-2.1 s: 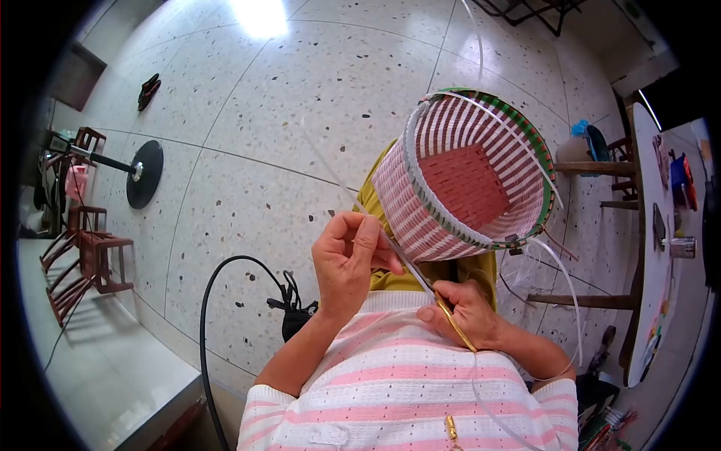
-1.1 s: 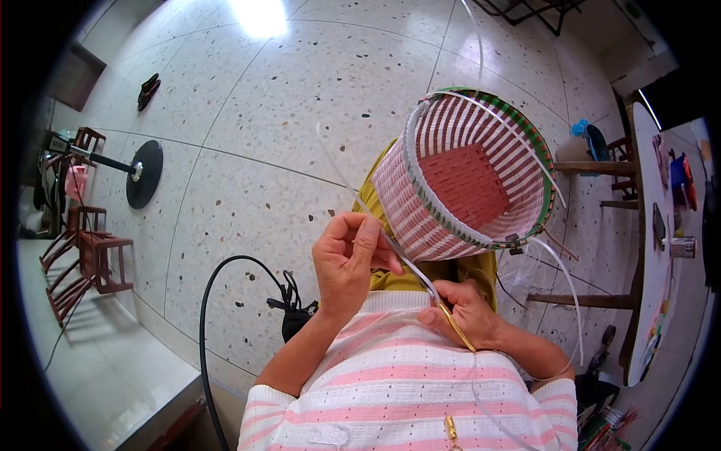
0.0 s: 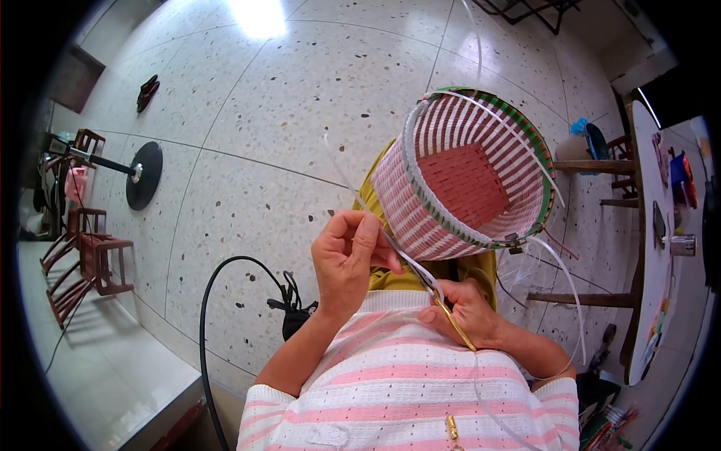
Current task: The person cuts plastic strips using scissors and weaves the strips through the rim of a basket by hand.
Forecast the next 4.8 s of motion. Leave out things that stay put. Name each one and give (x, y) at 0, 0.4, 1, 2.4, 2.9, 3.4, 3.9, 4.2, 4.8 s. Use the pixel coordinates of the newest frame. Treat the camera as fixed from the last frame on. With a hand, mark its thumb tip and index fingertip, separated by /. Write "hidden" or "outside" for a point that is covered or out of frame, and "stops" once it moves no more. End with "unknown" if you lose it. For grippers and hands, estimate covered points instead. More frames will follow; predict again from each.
right hand: (416, 318)/(438, 313) (415, 319)/(440, 314) (433, 324)/(448, 307) (414, 307)/(430, 306) stops

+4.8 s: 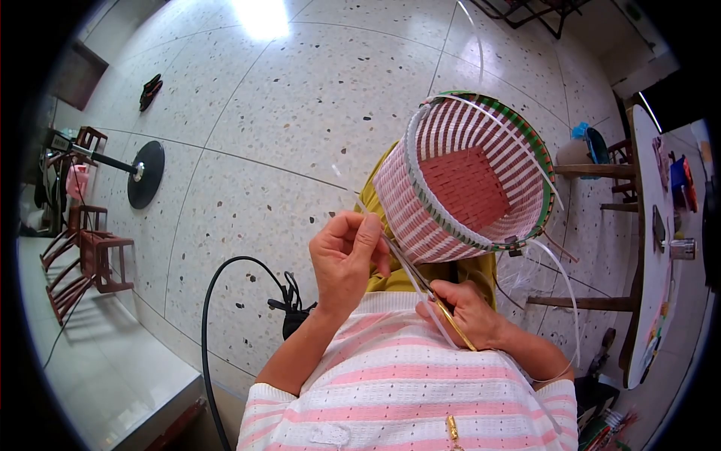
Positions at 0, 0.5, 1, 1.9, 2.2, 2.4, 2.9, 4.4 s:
left hand: (373, 218)/(379, 233) (372, 219)/(381, 234) (357, 209)/(368, 220) (374, 220)/(382, 231) stops

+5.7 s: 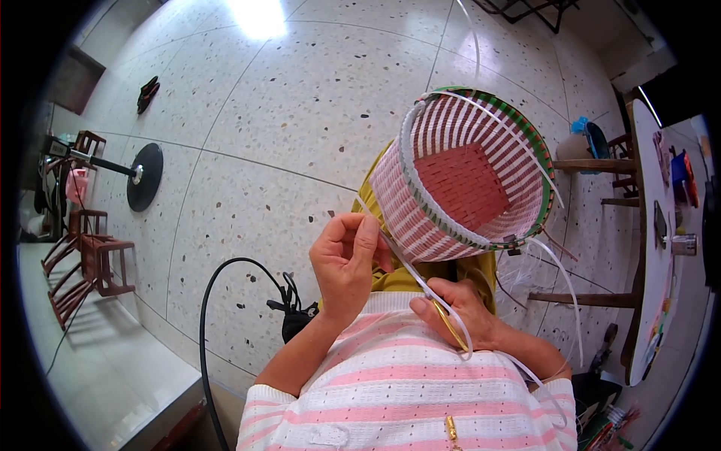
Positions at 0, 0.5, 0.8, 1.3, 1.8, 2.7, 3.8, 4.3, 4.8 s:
gold-handled scissors: (431, 298) (431, 296) (430, 297) (431, 296) (430, 296) (430, 293) (405, 306) (457, 263) (468, 274)
long white plastic strip: (399, 255) (400, 254) (400, 256) (401, 255) (402, 254) (383, 229) (386, 227) (388, 292) (414, 283)
right hand: (408, 308)/(430, 310) (408, 307)/(428, 313) (408, 309)/(430, 312) (409, 306)/(431, 313) (408, 305)/(430, 310) (410, 304)/(434, 311) (394, 325)/(423, 322) (437, 286)/(440, 302) (457, 292)/(455, 306)

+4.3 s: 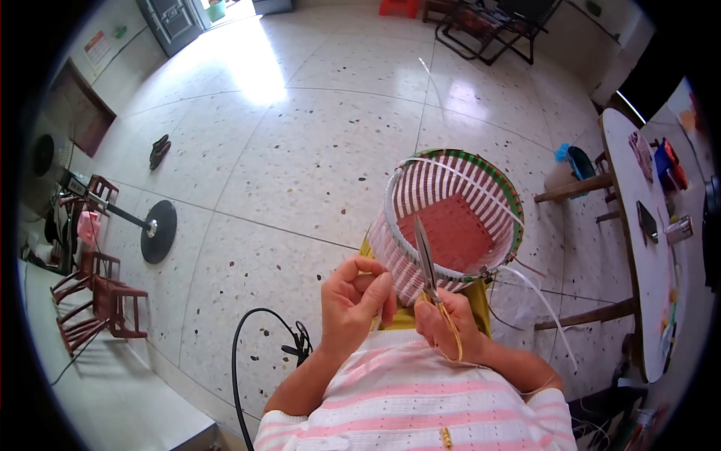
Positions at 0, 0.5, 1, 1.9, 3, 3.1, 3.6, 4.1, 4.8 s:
gold-handled scissors: (431, 291) (443, 300) (600, 325) (594, 289) (527, 301) (527, 301) (529, 299) (522, 302) (622, 289)
long white plastic strip: (377, 316) (397, 308) (419, 254) (527, 262) (513, 300) (513, 300) (502, 291) (509, 302) (500, 286)
left hand: (383, 274)/(383, 271) (403, 288)/(402, 280) (414, 241)/(415, 238) (516, 266)/(521, 267) (522, 277)/(525, 273) (522, 278)/(524, 274) (510, 268)/(508, 260) (515, 273)/(516, 277) (504, 260)/(506, 264)
right hand: (416, 309)/(422, 324) (433, 313)/(436, 327) (583, 322)/(590, 331) (583, 294)/(576, 314) (518, 315)/(511, 324) (517, 313)/(510, 323) (520, 305)/(514, 323) (507, 318)/(511, 320) (616, 268)/(613, 292)

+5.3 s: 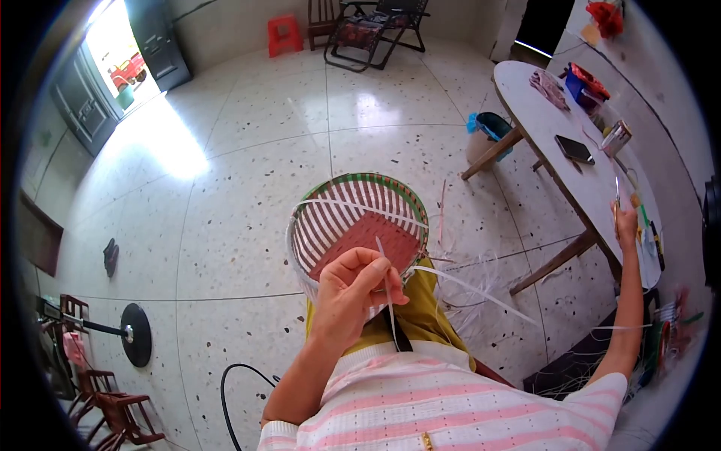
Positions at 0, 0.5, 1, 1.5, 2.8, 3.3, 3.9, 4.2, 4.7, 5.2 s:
gold-handled scissors: (617, 201) (515, 273) (475, 326) (472, 324) (476, 320) (475, 325) (472, 322) (473, 321) (483, 319) (618, 203)
long white plastic strip: (388, 288) (406, 286) (398, 310) (396, 309) (396, 304) (396, 308) (396, 310) (396, 310) (396, 305) (370, 273)
left hand: (382, 259)/(390, 266) (401, 285)/(403, 287) (394, 308)/(393, 311) (393, 306)/(394, 311) (388, 299)/(391, 304) (393, 303)/(391, 310) (392, 305)/(391, 313) (393, 305)/(392, 313) (391, 301)/(392, 305) (355, 275)/(362, 278)
right hand: (612, 199)/(618, 218) (515, 286)/(525, 295) (474, 355)/(504, 339) (473, 355)/(507, 337) (471, 350)/(504, 336) (477, 355)/(508, 336) (474, 353)/(510, 333) (475, 353)/(511, 331) (489, 343)/(523, 318) (611, 199)/(619, 214)

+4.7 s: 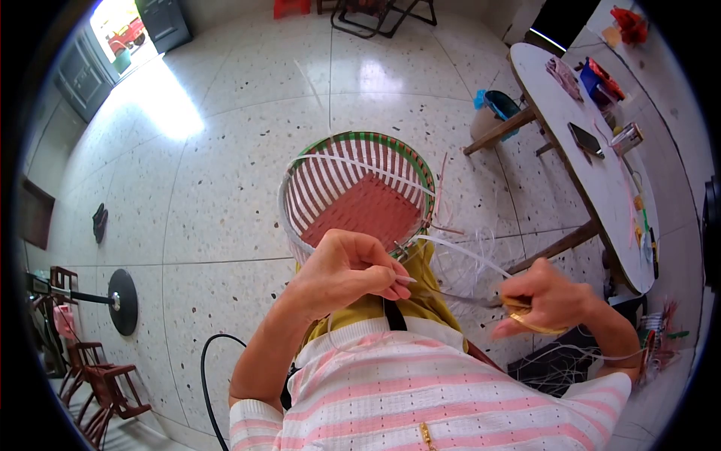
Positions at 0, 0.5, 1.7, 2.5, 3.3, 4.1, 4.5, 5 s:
gold-handled scissors: (498, 302) (627, 201) (616, 207) stops
red and white woven basket with green rim: (357, 201) (357, 201) (357, 201) (357, 203) (370, 220) (363, 213) (352, 202) (356, 195)
long white plastic strip: (400, 278) (374, 239) (379, 259) (442, 213) (412, 276) (406, 243) (392, 203) (381, 176)
left hand: (395, 273)/(396, 277) (357, 240)/(364, 245) (381, 256)/(372, 266) (377, 279)/(366, 269) (380, 309)/(373, 305) (379, 299)/(365, 287) (360, 269)/(352, 254) (368, 241)/(360, 228)
right hand: (497, 328)/(532, 304) (619, 197)/(625, 213) (392, 265)/(384, 253) (391, 232)/(386, 232) (381, 296)/(381, 296) (371, 279)/(371, 280) (382, 220)/(376, 213) (392, 245)/(390, 238)

